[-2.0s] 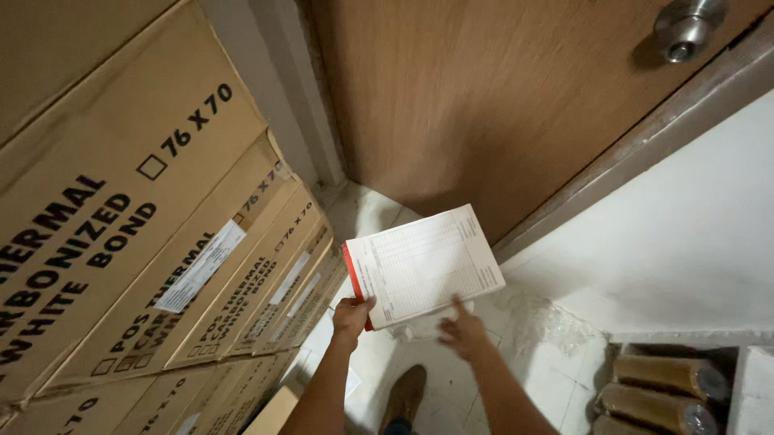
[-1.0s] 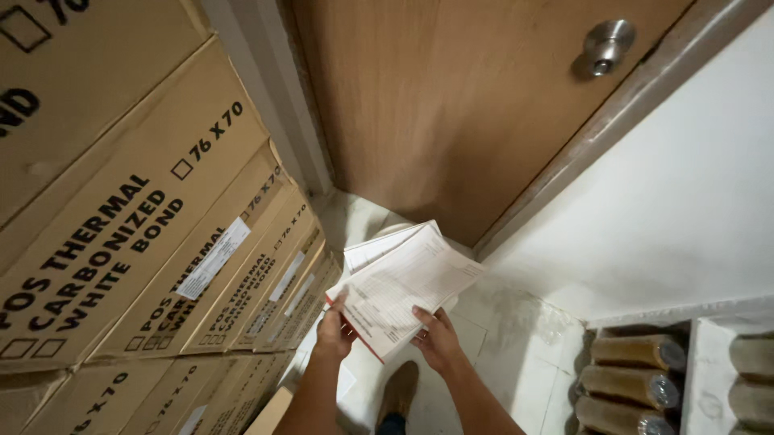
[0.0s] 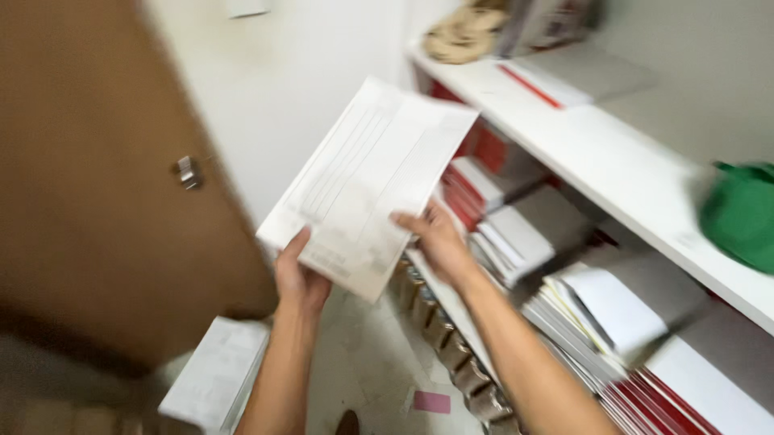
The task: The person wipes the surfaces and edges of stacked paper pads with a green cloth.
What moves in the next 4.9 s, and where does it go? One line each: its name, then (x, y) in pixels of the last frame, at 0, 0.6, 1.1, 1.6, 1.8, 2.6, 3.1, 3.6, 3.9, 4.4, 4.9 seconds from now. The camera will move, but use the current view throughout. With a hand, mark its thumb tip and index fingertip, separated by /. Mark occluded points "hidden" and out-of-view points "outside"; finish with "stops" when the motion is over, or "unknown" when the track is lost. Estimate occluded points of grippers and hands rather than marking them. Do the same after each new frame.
thick form pad with red binding: (366, 187) (584, 172) (596, 165) (588, 184) (605, 181) (672, 149) (632, 105) (615, 162) (587, 186) (614, 127) (611, 136)
green cloth: (740, 215) (740, 215) (760, 116) (619, 110) (558, 126) (644, 99) (714, 42) (761, 162) (728, 173) outside outside
left hand: (307, 230)/(306, 219) (527, 149)/(522, 144) (531, 115)/(500, 141) (515, 139)/(492, 157) (503, 147)/(492, 160) (582, 160)/(604, 127) (621, 102)/(604, 77) (584, 232)/(607, 160) (491, 206)/(529, 220) (616, 90)/(595, 69) (610, 137)/(618, 96)
right hand: (388, 219)/(395, 202) (701, 202)/(677, 243) (752, 171)/outside (596, 156)/(611, 135) (544, 181)/(553, 153) (583, 184)/(633, 126) (631, 124)/(684, 82) (733, 192)/outside (700, 197)/(744, 167) outside (687, 91)/(735, 5)

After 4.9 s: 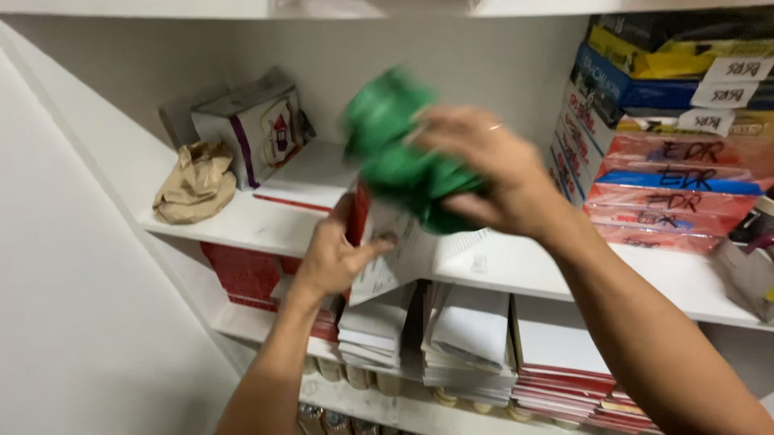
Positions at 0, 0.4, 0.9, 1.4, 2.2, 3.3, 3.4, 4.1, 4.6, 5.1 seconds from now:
thick form pad with red binding: (399, 242) (467, 233) (473, 287) (473, 265) (381, 197) (399, 194) (394, 197) (388, 187) stops
green cloth: (405, 151) (465, 162) (440, 231) (487, 231) (499, 252) (554, 238) stops
left hand: (399, 244)/(381, 210) (427, 262)/(422, 219) (381, 279)/(396, 251) (388, 253)/(390, 216) (321, 187)/(311, 195) (362, 215)/(349, 223) (362, 216)/(350, 222) (366, 192)/(357, 199) (365, 211)/(371, 225) (373, 219)/(372, 234)
right hand: (431, 211)/(416, 146) (482, 174)/(472, 143) (458, 243)/(442, 221) (492, 259)/(465, 231) (506, 253)/(491, 224) (462, 236)/(480, 208) (444, 217)/(459, 227) (461, 174)/(440, 214) (426, 188)/(429, 213) (412, 197)/(422, 211)

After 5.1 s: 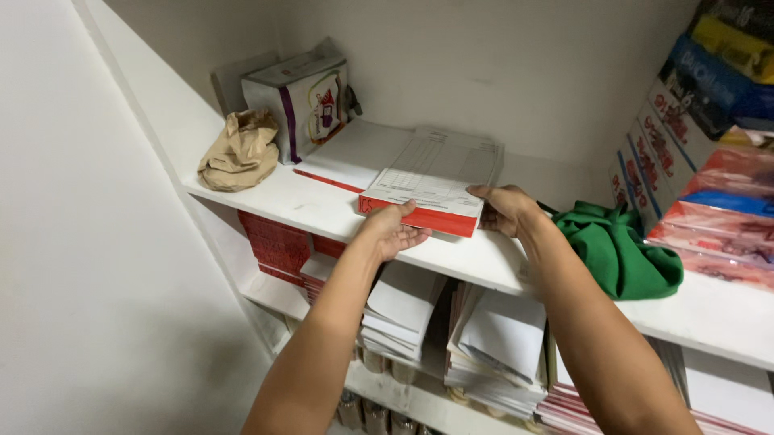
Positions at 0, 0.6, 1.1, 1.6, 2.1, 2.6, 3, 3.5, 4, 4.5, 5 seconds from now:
thick form pad with red binding: (435, 179) (436, 175) (439, 176) (454, 167) stops
left hand: (417, 205)/(413, 220) (401, 199)/(384, 216) (390, 212)/(367, 203) (273, 367)/(270, 353) outside outside outside outside outside outside outside
right hand: (461, 187)/(468, 202) (474, 183)/(484, 202) (493, 182)/(501, 184) (307, 282)/(295, 262) outside outside outside outside outside outside outside/(290, 429)

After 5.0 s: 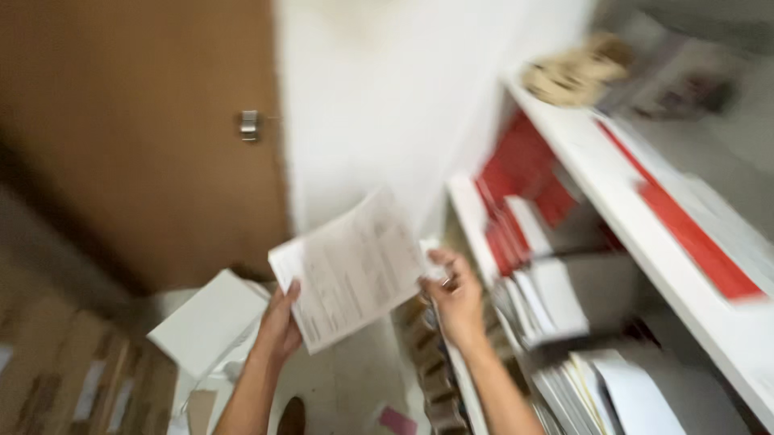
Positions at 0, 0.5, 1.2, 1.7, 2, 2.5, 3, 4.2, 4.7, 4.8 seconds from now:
printed form pad with blue-patterned back: (351, 268) (680, 261) (722, 302) (716, 390) (731, 374) outside outside outside outside outside
left hand: (302, 286)/(302, 275) (584, 213)/(582, 203) (647, 272)/(659, 259) (675, 345)/(680, 336) (676, 338)/(698, 325) outside outside (730, 399)/outside outside outside
right hand: (424, 283)/(437, 258) outside outside outside outside outside outside outside outside outside

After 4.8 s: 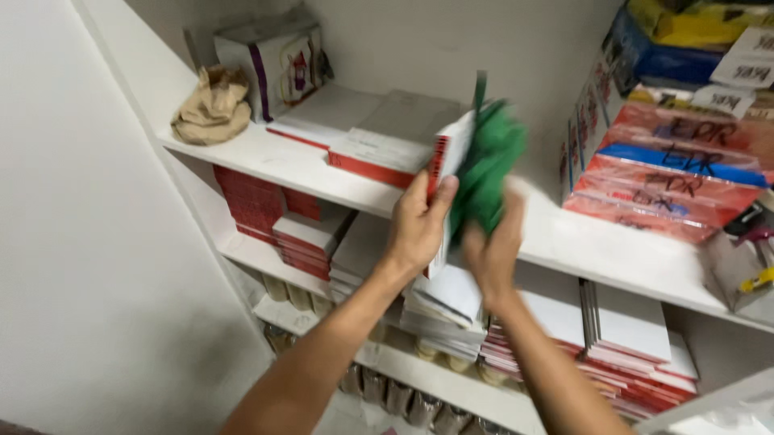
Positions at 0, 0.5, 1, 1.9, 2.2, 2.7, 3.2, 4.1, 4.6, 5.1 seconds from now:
green cloth: (486, 167) (482, 220) (475, 216) (473, 214) (476, 210) (475, 194) (472, 204) (472, 204) (481, 201) (490, 201)
printed form pad with blue-patterned back: (449, 187) (358, 141) (301, 36) (292, 103) (293, 104) (275, 104) (268, 102) (268, 106) (284, 112) (292, 105)
left hand: (447, 189)/(447, 181) (327, 122)/(343, 118) (297, 32)/(297, 28) (298, 140)/(294, 141) (303, 136)/(288, 141) (282, 139)/(274, 125) (278, 137)/(276, 128) (280, 152)/(267, 134) (309, 153)/(268, 144) (327, 162)/(310, 123)
right hand: (480, 224)/(495, 192) (485, 264)/(501, 218) (469, 249)/(492, 209) (466, 249)/(488, 208) (470, 241)/(494, 201) (433, 195)/(482, 159) (329, 156)/(329, 150) (326, 152)/(327, 151) (445, 202)/(477, 177) (453, 214)/(482, 185)

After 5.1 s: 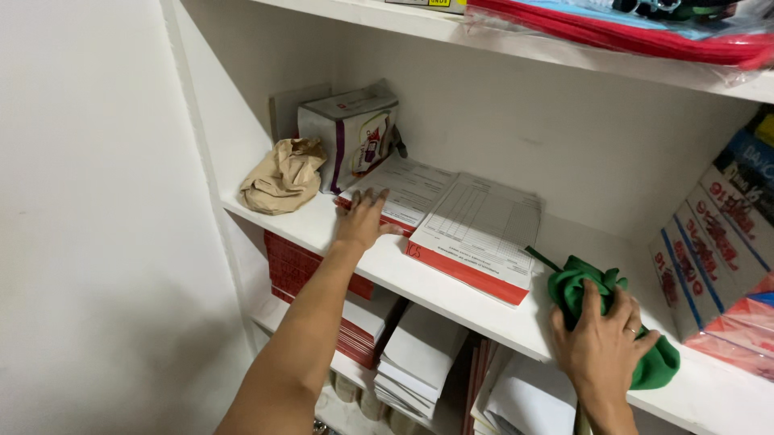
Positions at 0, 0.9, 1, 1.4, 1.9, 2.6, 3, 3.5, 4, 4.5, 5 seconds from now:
green cloth: (605, 312) (386, 329) (329, 376) outside outside outside outside (484, 388) (649, 413) (767, 376) (633, 309)
printed form pad with blue-patterned back: (402, 191) (418, 184) stops
thin blank pad with red binding: hidden outside outside outside outside outside outside outside (658, 419) (666, 332) (644, 356)
left hand: (403, 239)/(387, 194) outside outside outside outside outside outside outside/(457, 412) (642, 411)/(665, 352) (630, 302)/(617, 275) (559, 307)/(542, 288)
right hand: (556, 320)/(591, 290) (408, 368)/(412, 318) (362, 414)/(355, 354) outside outside outside outside (475, 414)/(490, 378) outside/(675, 434) (741, 416)/outside (629, 345)/(630, 337)

